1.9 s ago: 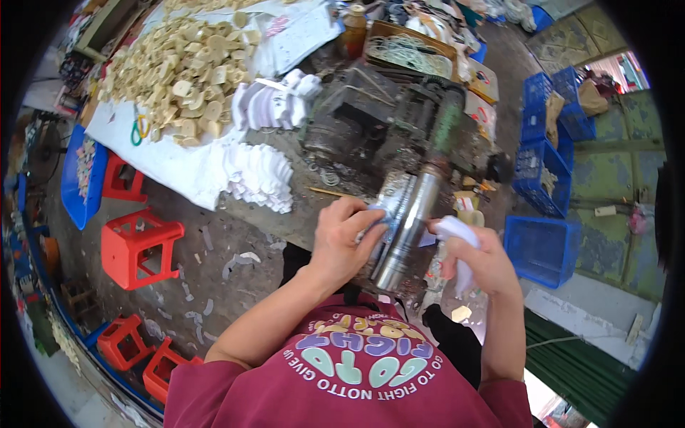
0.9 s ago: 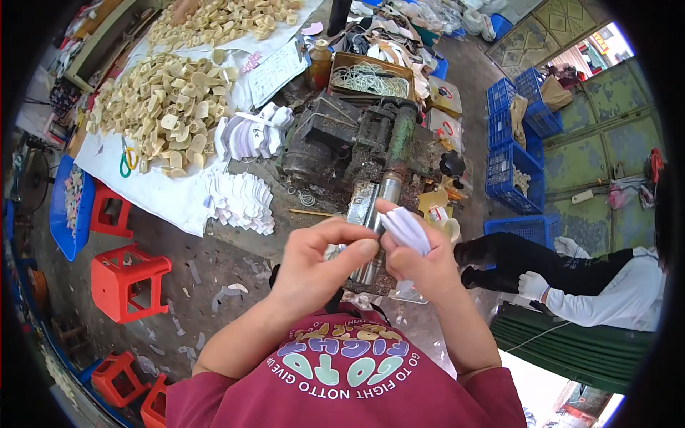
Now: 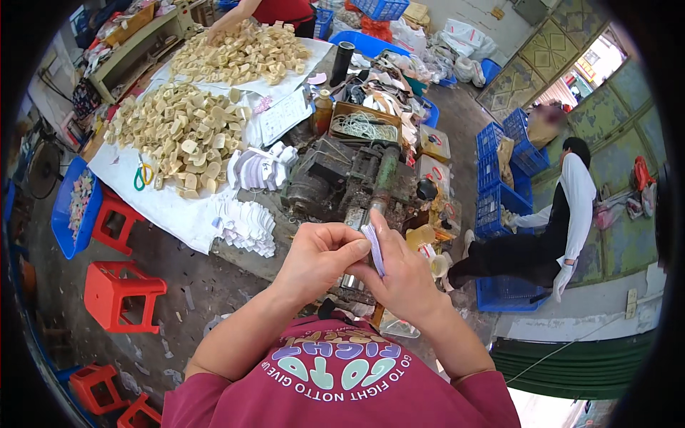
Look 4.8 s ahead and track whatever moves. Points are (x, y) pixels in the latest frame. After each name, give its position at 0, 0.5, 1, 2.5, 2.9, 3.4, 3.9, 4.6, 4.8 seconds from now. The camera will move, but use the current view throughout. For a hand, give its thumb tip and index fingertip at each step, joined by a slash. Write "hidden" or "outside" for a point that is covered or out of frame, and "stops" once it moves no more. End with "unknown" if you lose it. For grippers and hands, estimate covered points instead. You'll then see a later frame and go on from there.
stack of curved lilac fabric pieces: (374, 246) (385, 229) (305, 214) (312, 213) (302, 214) (319, 213) (321, 221) stops
left hand: (367, 244)/(371, 249) (347, 232)/(360, 224) (280, 213)/(286, 194) (290, 233)/(305, 190) (298, 228)/(312, 196) (302, 231)/(316, 194) (302, 238)/(318, 203) stops
right hand: (352, 270)/(379, 209) (375, 220)/(359, 204) (318, 210)/(308, 200) (314, 224)/(315, 229) (319, 214)/(315, 221) (328, 215)/(326, 222) (328, 223)/(327, 233) stops

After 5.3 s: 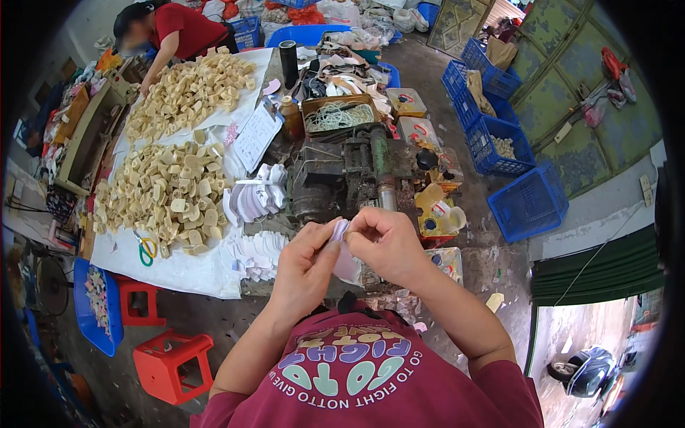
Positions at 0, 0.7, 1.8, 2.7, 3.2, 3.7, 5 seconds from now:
stack of curved lilac fabric pieces: (340, 235) (359, 239) (340, 225) (441, 224) (414, 224) (446, 203) (408, 230)
left hand: (338, 245)/(345, 224) (360, 245)/(359, 220) (307, 196)/(301, 182) (393, 213)/(395, 203) (405, 222)/(407, 225) (408, 235)/(409, 227) (319, 255)/(317, 244)
right hand: (350, 236)/(356, 240) (377, 242)/(375, 239) (407, 270)/(409, 266) (416, 220)/(414, 194) (398, 255)/(380, 208) (430, 215)/(428, 179) (398, 257)/(392, 207)

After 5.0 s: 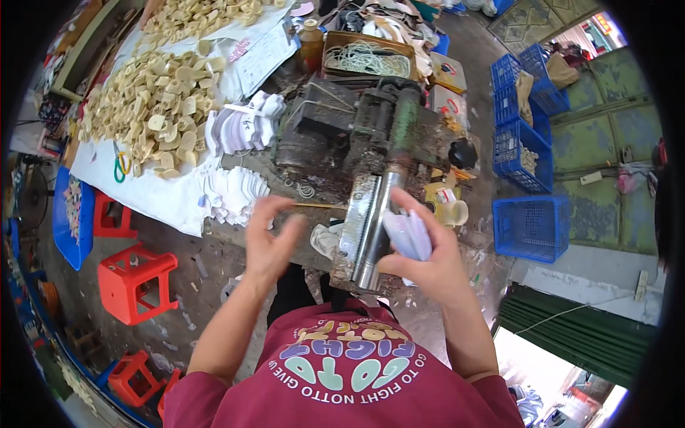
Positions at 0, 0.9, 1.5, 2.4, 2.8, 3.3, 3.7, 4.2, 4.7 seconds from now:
stack of curved lilac fabric pieces: (408, 235) (422, 217) (432, 227) (474, 233) (418, 218) (446, 219) (405, 238) (415, 265) (452, 230)
left hand: (292, 222)/(292, 207) (355, 229)/(355, 217) (249, 218)/(247, 204) (392, 240)/(396, 239) (350, 230)/(350, 219) (224, 193)/(225, 188) (357, 239)/(352, 232) (400, 272)/(400, 274) (372, 245)/(372, 232)
right hand: (383, 267)/(399, 197) (406, 228)/(410, 199) (426, 226)/(414, 197) (453, 233)/(467, 189) (409, 231)/(417, 191) (419, 233)/(429, 190) (372, 264)/(391, 193) (389, 312)/(377, 222) (426, 239)/(439, 200)

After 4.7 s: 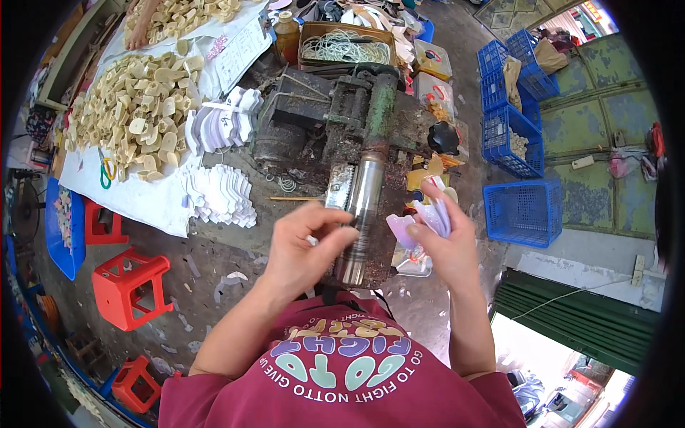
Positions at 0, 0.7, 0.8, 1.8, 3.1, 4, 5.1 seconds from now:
stack of curved lilac fabric pieces: (433, 217) (409, 213) (407, 215) (410, 210) (428, 221) (434, 204) (380, 246)
curved lilac fabric piece: hidden hidden hidden hidden (378, 248) (237, 183) hidden
left hand: (349, 237)/(348, 224) (212, 206)/(209, 197) (214, 206)/(210, 196) (328, 227)/(325, 212) (361, 243)/(360, 244) (223, 186)/(223, 186) (377, 243)/(377, 249)
right hand: (407, 228)/(418, 186) (378, 230)/(400, 178) (374, 233)/(398, 179) (393, 222)/(398, 187) (390, 241)/(397, 192) (405, 210)/(413, 184) (344, 292)/(352, 208)

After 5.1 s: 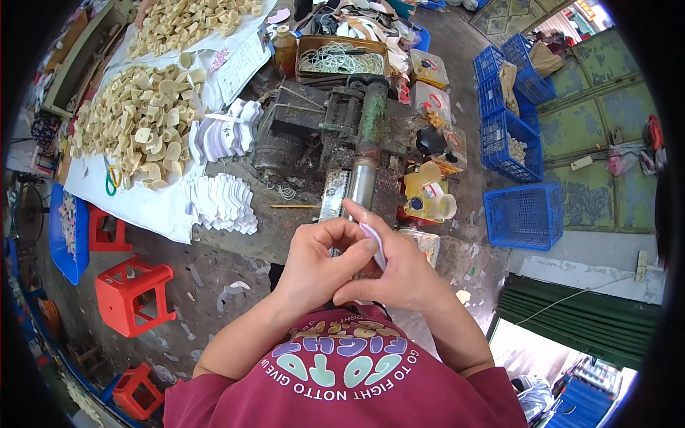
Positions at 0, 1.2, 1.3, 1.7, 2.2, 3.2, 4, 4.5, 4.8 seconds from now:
stack of curved lilac fabric pieces: (374, 245) (436, 230) (431, 238) hidden hidden hidden hidden hidden hidden
stack of curved lilac fabric pieces: (197, 141) (197, 141) (197, 141) (197, 141) (197, 141) (202, 147) (201, 180) (188, 187) (186, 189)
curved lilac fabric piece: hidden hidden hidden (388, 231) (246, 193) hidden hidden hidden hidden
left hand: (371, 242)/(371, 248) (189, 193)/(187, 191) (191, 204)/(190, 200) (268, 228)/(265, 214) (234, 198)/(231, 195) (194, 167)/(198, 165) (191, 171)/(203, 157) (177, 186)/(205, 171) (186, 193)/(196, 174)
right hand: (340, 289)/(347, 209) (440, 203)/(416, 200) (430, 213)/(417, 198) (395, 226)/(394, 189) (396, 208)/(402, 173) (201, 134)/(214, 124) (200, 157)/(205, 157) (204, 201)/(184, 187) (190, 190)/(194, 190)

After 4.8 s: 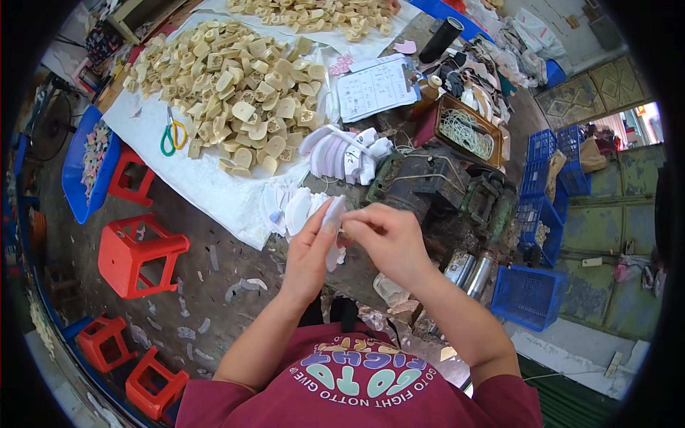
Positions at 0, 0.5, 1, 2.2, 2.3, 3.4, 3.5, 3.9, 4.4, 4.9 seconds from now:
stack of curved lilac fabric pieces: (333, 223) (311, 226) (298, 238) (251, 290) (241, 290) (220, 268) (224, 264) (256, 227) (282, 233) (302, 262)
numbered stack of lilac fabric pieces: (353, 158) (353, 158) (353, 158) (353, 158) (353, 158) hidden hidden (328, 166) (357, 214) (322, 271)
left hand: (326, 224)/(333, 202) (311, 245)/(304, 210) (299, 251)/(303, 231) (229, 273)/(242, 261) (221, 274)/(234, 263) (208, 259)/(217, 247) (215, 255)/(223, 242) (253, 219)/(260, 206) (288, 230)/(289, 219) (294, 242)/(308, 233)
right hand: (348, 230)/(345, 228) (321, 225)/(325, 237) (306, 244)/(310, 247) (253, 285)/(252, 286) (248, 294)/(248, 295) (324, 142)/(319, 140) (326, 139)/(319, 137) (345, 179)/(326, 174) (363, 219)/(358, 206) (337, 273)/(324, 266)

